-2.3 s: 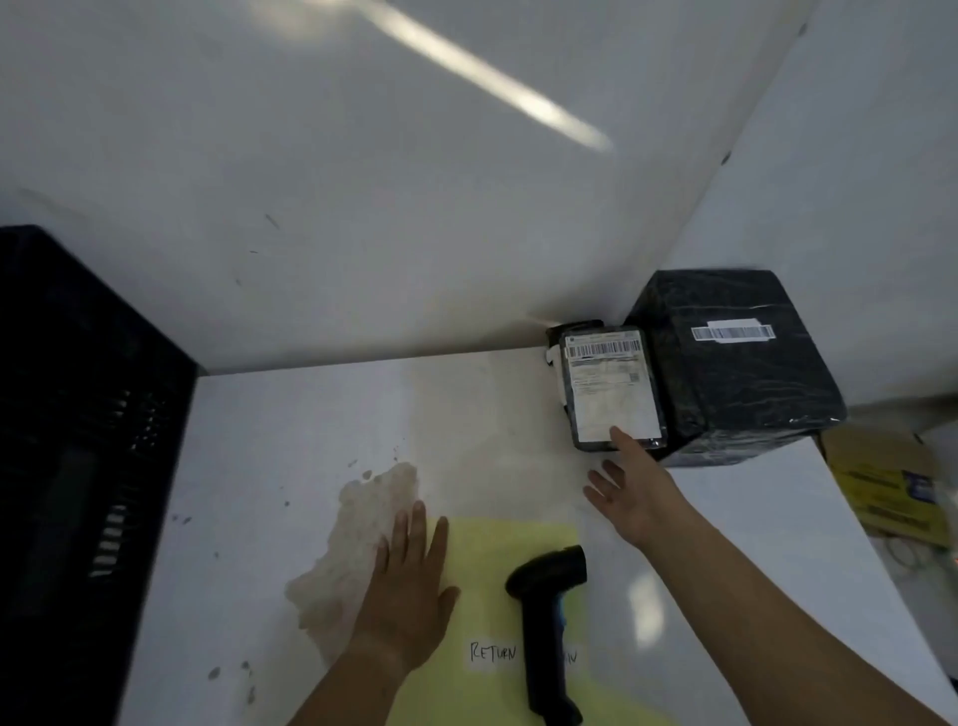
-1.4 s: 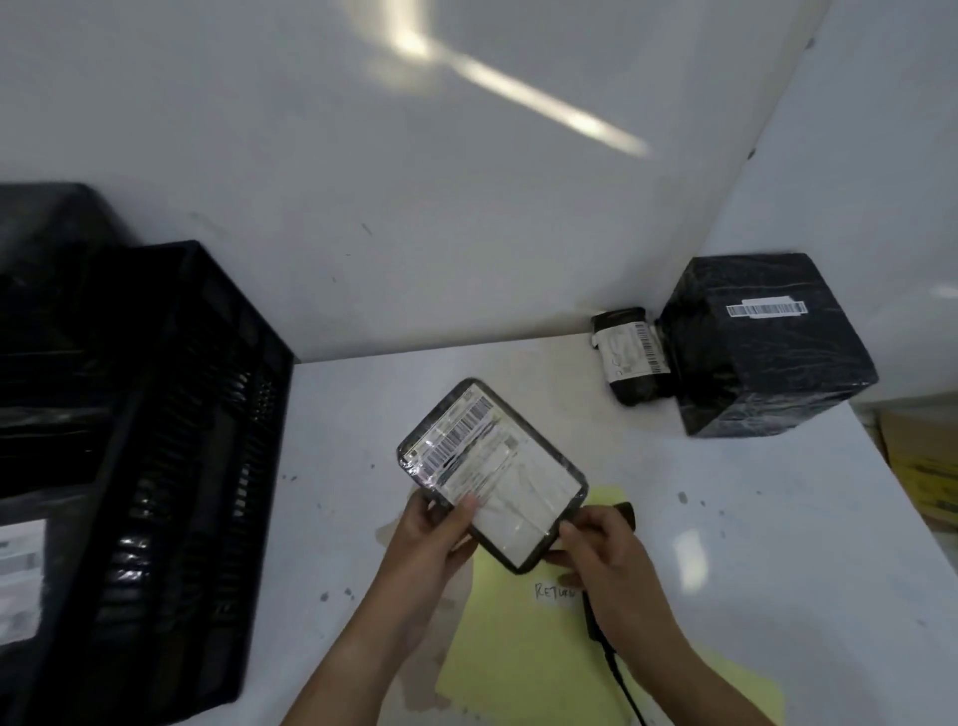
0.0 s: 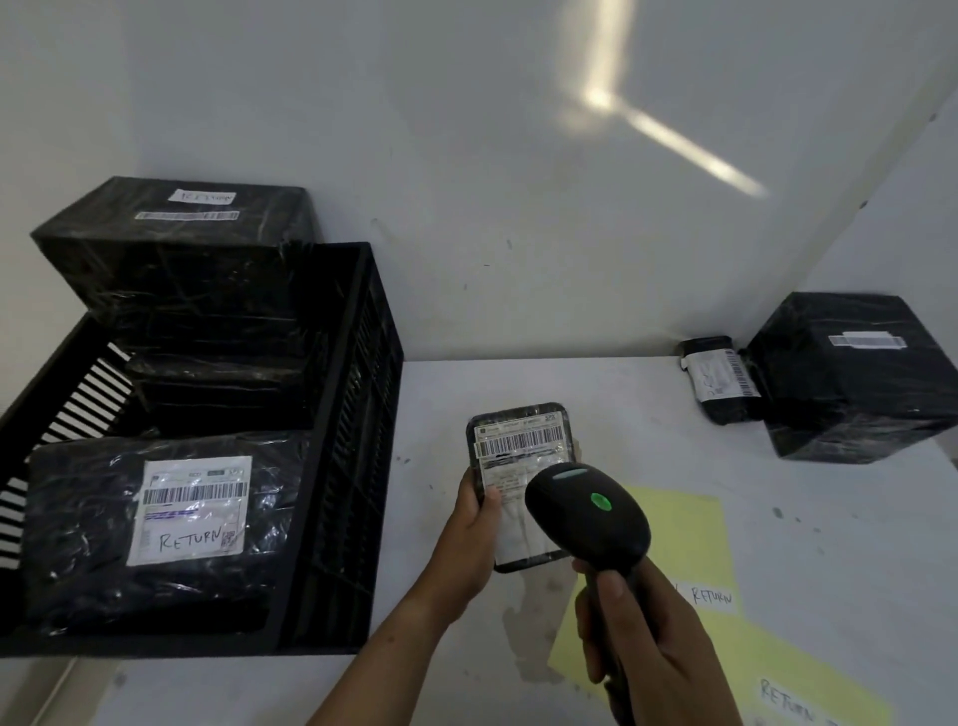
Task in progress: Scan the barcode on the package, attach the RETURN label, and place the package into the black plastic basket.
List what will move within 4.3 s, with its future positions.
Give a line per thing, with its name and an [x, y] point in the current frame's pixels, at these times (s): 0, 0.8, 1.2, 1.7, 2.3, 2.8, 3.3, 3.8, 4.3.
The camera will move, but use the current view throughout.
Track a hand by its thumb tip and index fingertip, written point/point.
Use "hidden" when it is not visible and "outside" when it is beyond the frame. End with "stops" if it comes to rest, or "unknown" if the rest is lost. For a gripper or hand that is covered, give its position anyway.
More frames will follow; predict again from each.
flat black package with large white shipping label: [522, 485] [530, 482] [539, 530] stops
black handheld barcode scanner: [599, 546] [628, 553] [676, 455] [694, 488] [692, 496] stops
left hand: [496, 483]/[500, 454] [503, 478]/[502, 447] [506, 512]/[505, 502] [512, 523]/[521, 523] [634, 660]/[622, 598] [639, 657]/[617, 596] [640, 657]/[618, 595] stops
right hand: [607, 592]/[566, 569] [631, 604]/[587, 582] [670, 507]/[679, 464] [706, 542]/[715, 488] [661, 587]/[643, 565] [651, 581]/[638, 574] [644, 577]/[635, 575] [647, 576]/[637, 575] [644, 582]/[646, 582]

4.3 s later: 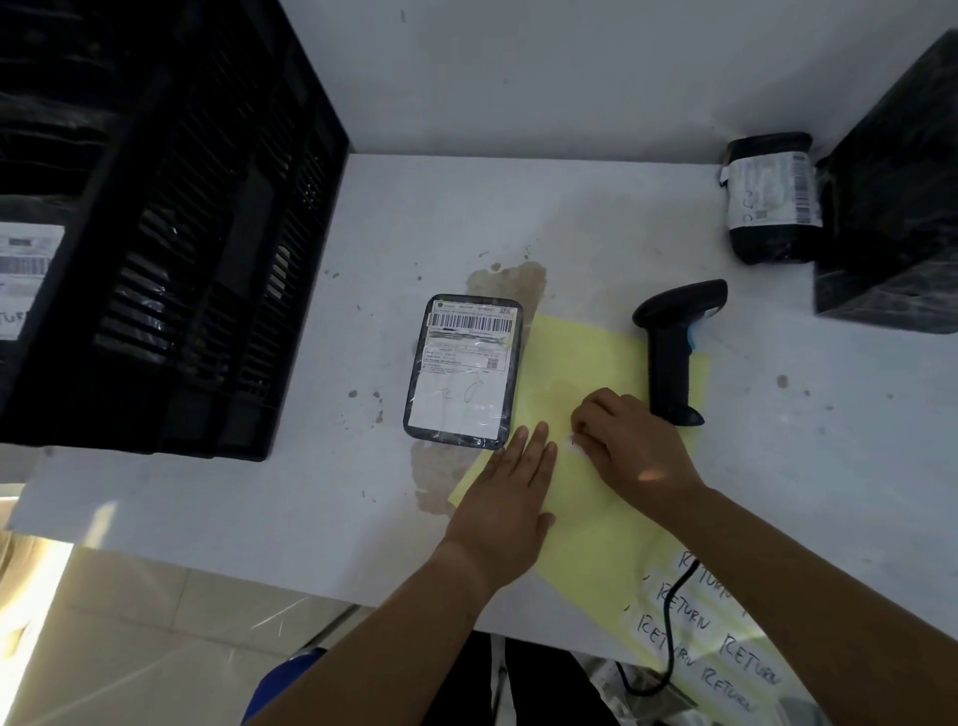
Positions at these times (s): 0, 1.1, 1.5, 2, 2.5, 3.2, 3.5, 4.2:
flat black package with large white shipping label: [464, 370] [464, 370] [464, 370] [464, 370] [464, 370] [468, 366] [488, 352] outside
white handwritten RETURN label: hidden [523, 410] [469, 378] [461, 377] [461, 386] [465, 382] [482, 372] outside
left hand: [551, 505]/[550, 437] [491, 417]/[488, 413] [438, 372]/[441, 379] [438, 370]/[432, 378] [439, 372]/[428, 381] [433, 355]/[441, 360] [424, 338]/[445, 348] outside
right hand: [580, 434]/[583, 434] [515, 404]/[490, 399] [461, 386]/[445, 344] [489, 384]/[489, 379] [483, 400]/[482, 393] [495, 371]/[496, 367] [512, 365]/[524, 355] outside

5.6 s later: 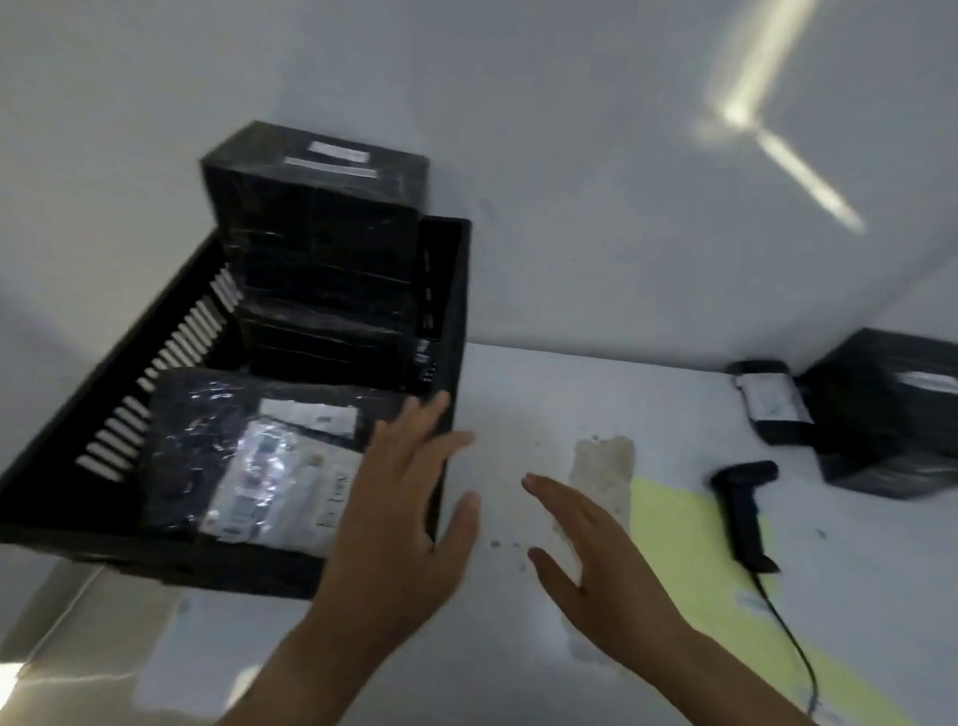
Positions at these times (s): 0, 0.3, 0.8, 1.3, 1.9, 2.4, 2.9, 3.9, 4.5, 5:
small rounded black package: [772, 401] [772, 401] [772, 401] [781, 403] [690, 443] [598, 465] [570, 441] [585, 431] [586, 437] [612, 538]
black handheld barcode scanner: [742, 510] [742, 510] [742, 510] [742, 510] [742, 510] [737, 498] [752, 508] [776, 565] [787, 575] [797, 514]
left hand: [475, 492]/[472, 434] [688, 561]/[704, 522] [698, 594]/[667, 502] [701, 596]/[674, 501] [691, 423]/[688, 418] [597, 463]/[576, 444] [540, 467]/[541, 439] [549, 461]/[556, 427] [553, 468]/[558, 436] [610, 535]/[584, 513]
right hand: [530, 552]/[525, 480] [740, 583]/[748, 522] [819, 447]/[818, 441] [806, 422]/[803, 422] [794, 494]/[790, 481] [729, 545]/[755, 517] [736, 545]/[734, 542] [847, 674]/[697, 588] [813, 649]/[711, 598] [810, 571]/[812, 534]

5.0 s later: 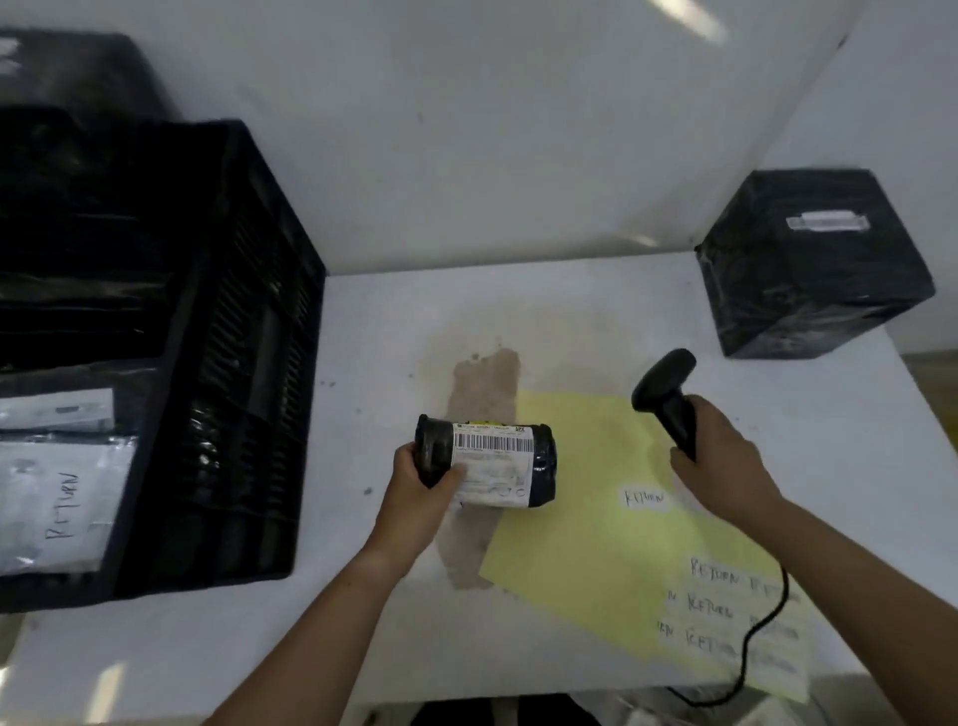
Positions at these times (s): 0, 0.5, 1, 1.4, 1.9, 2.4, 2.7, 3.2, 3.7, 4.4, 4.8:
small rounded black package: [485, 463] [496, 457] [496, 453] stops
white handwritten RETURN label: [645, 497] [645, 497] [645, 497] [645, 497] [645, 497] [645, 497] [623, 511] [636, 484] [518, 466] [495, 443] [497, 441]
left hand: [459, 466]/[435, 447] [478, 462]/[470, 441] [563, 582]/[588, 532] [558, 563]/[560, 517] [565, 565]/[562, 517] [565, 567]/[560, 522] [565, 564]/[560, 518] [571, 533]/[569, 491] [506, 466]/[506, 467] [480, 441]/[477, 455] [482, 449]/[470, 456]
right hand: [681, 457]/[684, 418] [664, 446]/[692, 398] [638, 546]/[622, 509] [625, 510]/[613, 498] [622, 502]/[613, 502] [622, 506]/[614, 501] [624, 505]/[624, 507] [637, 475]/[636, 471] [523, 458]/[509, 457] [518, 437]/[520, 429] [519, 439]/[525, 431]

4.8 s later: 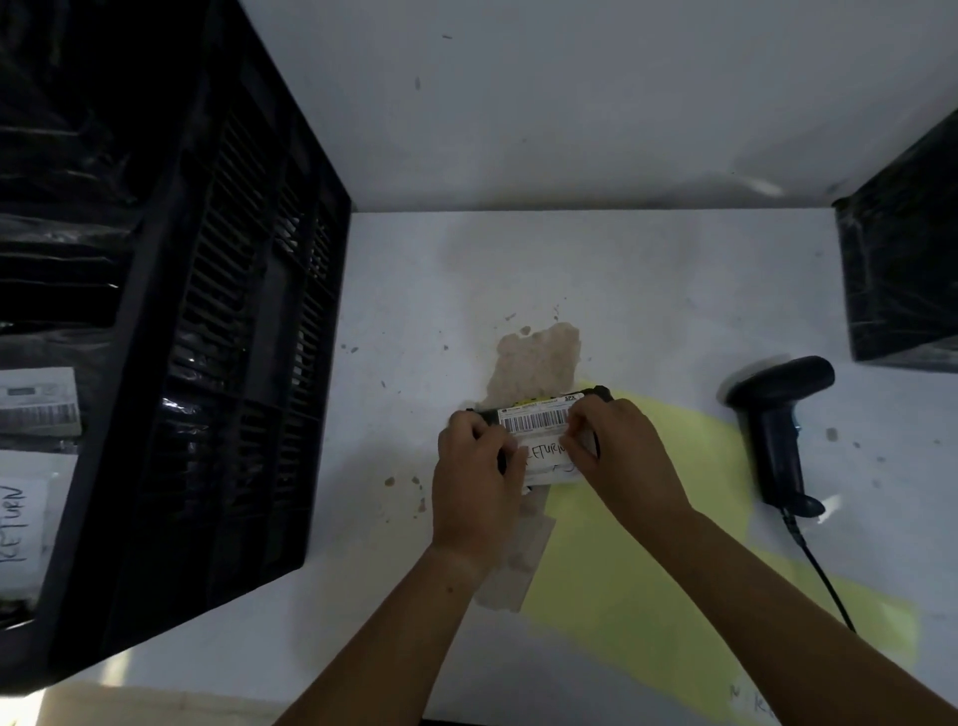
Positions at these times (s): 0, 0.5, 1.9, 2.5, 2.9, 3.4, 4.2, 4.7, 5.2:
small rounded black package: [542, 436] [538, 421] outside outside outside stops
black wrapped box with barcode strip: [906, 247] [906, 247] [906, 247] [906, 247] [906, 247] [906, 247] outside [784, 218] [503, 349]
black handheld barcode scanner: [777, 428] [777, 428] [777, 428] [777, 428] [777, 428] [777, 428] [777, 428] [777, 428] [721, 438]
white handwritten RETURN label: [545, 449] [537, 438] outside outside hidden hidden hidden hidden hidden
left hand: [524, 449]/[509, 457] [512, 429]/[477, 408] outside outside outside [374, 323]/[410, 225] outside outside/[849, 143] [497, 384]/[489, 349]
right hand: [570, 441]/[580, 434] [560, 425]/[591, 378] outside outside outside [517, 369]/[573, 262] outside outside [709, 469]/[787, 441]

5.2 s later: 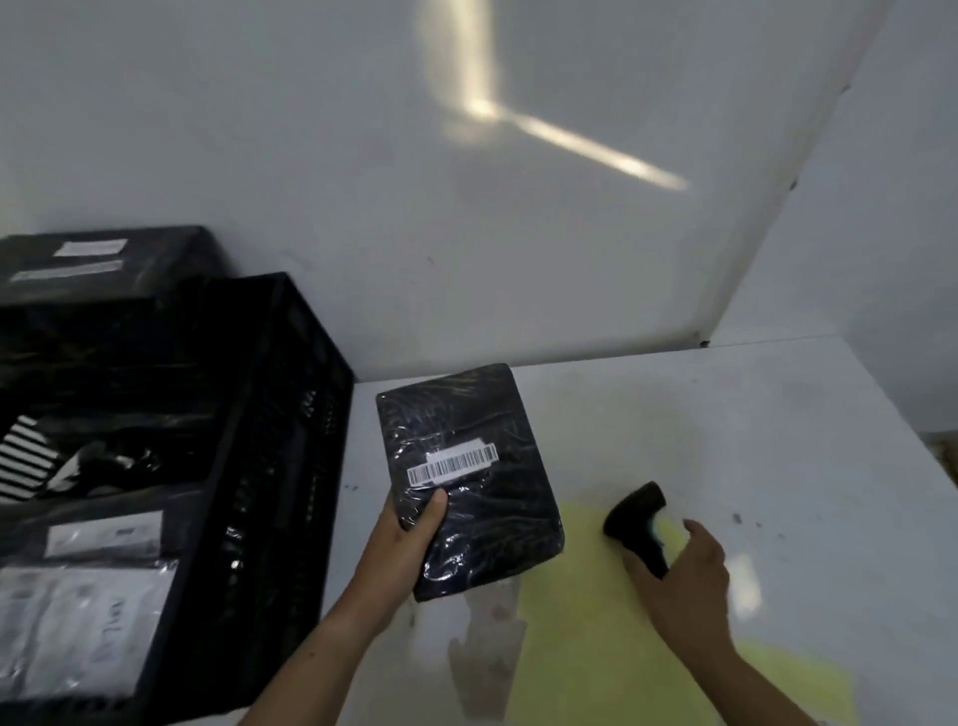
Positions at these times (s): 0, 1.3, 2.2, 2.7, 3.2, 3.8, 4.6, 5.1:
black wrapped box with barcode strip: [467, 477] [417, 523] [413, 523] [418, 523] [423, 523] [432, 519] [446, 511] [456, 514]
black handheld barcode scanner: [639, 530] [449, 600] [442, 610] [451, 623] [447, 633] [453, 632] [619, 499] [582, 511]
left hand: [445, 494]/[442, 473] [455, 580]/[424, 518] [454, 577]/[419, 520] [456, 578]/[418, 524] [454, 581]/[417, 518] [444, 572]/[397, 539] [444, 563]/[397, 504] [433, 564]/[370, 517]
right hand: [629, 555]/[685, 526] [423, 623]/[443, 663] [416, 619]/[431, 665] [421, 663]/[438, 689] [412, 696]/[442, 690] [418, 698]/[449, 697] [613, 541]/[621, 498] [590, 540]/[608, 498]

